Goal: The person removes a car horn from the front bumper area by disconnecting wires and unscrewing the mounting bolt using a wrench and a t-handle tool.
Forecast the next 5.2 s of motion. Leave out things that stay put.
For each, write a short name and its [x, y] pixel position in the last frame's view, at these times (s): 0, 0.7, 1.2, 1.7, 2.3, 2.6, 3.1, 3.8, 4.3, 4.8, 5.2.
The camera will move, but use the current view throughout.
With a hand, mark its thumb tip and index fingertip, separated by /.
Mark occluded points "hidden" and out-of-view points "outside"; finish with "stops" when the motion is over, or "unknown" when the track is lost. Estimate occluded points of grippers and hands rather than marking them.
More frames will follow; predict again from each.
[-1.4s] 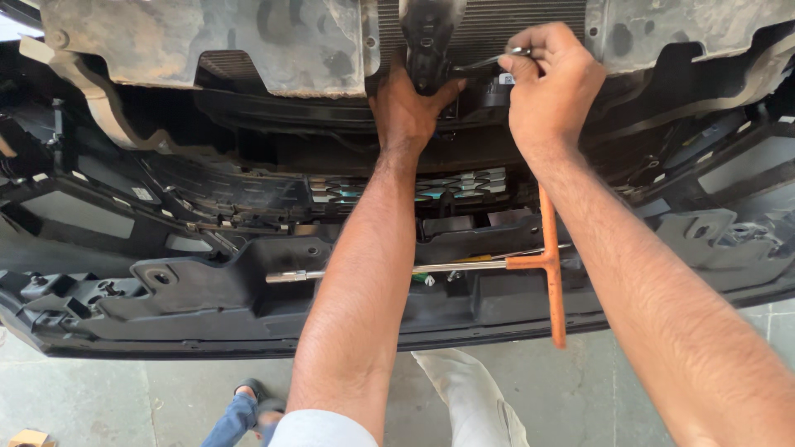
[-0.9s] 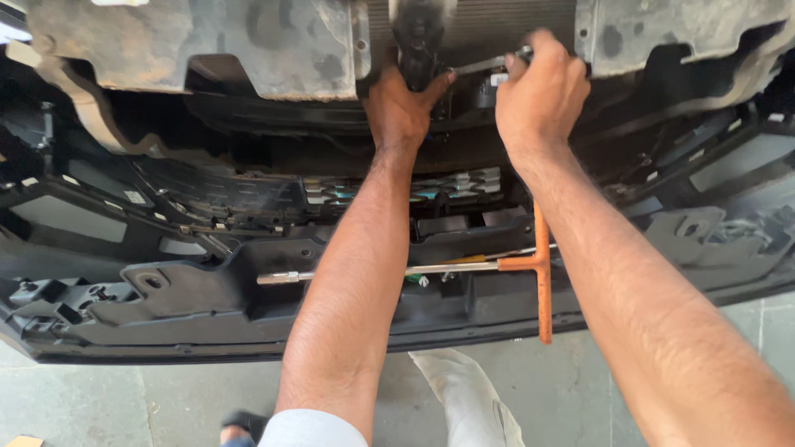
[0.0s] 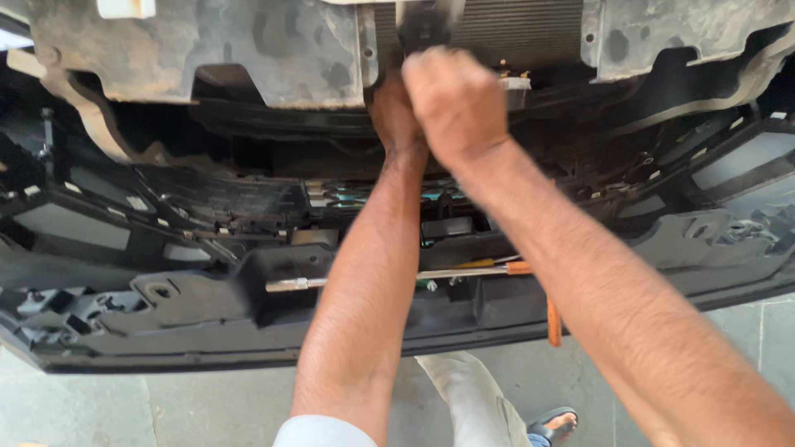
small silver wrench: hidden [492, 62] [491, 66] [493, 63] [454, 83] [437, 92] [487, 56] [491, 63] [494, 62] [464, 52] [435, 88]
left hand: [450, 85]/[418, 80] [464, 86]/[414, 53] [462, 85]/[399, 47] [459, 78]/[401, 46] [435, 87]/[396, 61] [454, 106]/[420, 88] [452, 95]/[394, 57] [455, 90]/[399, 49] [454, 79]/[400, 46] [449, 80]/[397, 48] [429, 99]/[374, 63]
right hand: [432, 83]/[428, 82] [521, 59]/[526, 50] [516, 59]/[526, 54] [514, 60]/[526, 48] [447, 92]/[447, 90] [394, 126]/[394, 114] [503, 43]/[506, 30] [509, 56]/[519, 51] [513, 55]/[527, 45] [480, 39]/[475, 31] [395, 116]/[393, 105]

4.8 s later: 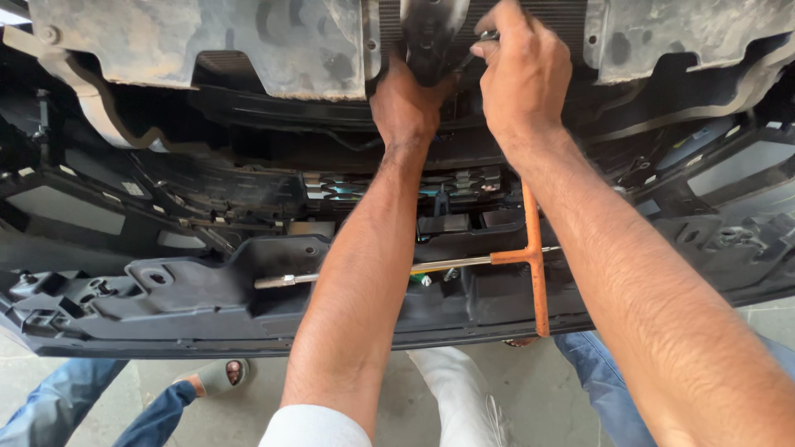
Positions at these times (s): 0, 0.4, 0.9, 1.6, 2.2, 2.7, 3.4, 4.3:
small silver wrench: [473, 52] [442, 87] [497, 72] [498, 72] hidden hidden [492, 69] [480, 39]
left hand: [456, 79]/[405, 45] [434, 97]/[381, 58] [462, 91]/[388, 47] [459, 83]/[403, 50] [446, 87]/[400, 64] [450, 97]/[371, 60] [459, 91]/[391, 52] [463, 64]/[398, 29]
right hand: [490, 40]/[486, 32] [401, 113]/[399, 102] [510, 66]/[517, 58] [521, 71]/[536, 67] [452, 60]/[453, 64] [400, 108]/[400, 109] [507, 64]/[523, 60] [500, 20]/outside

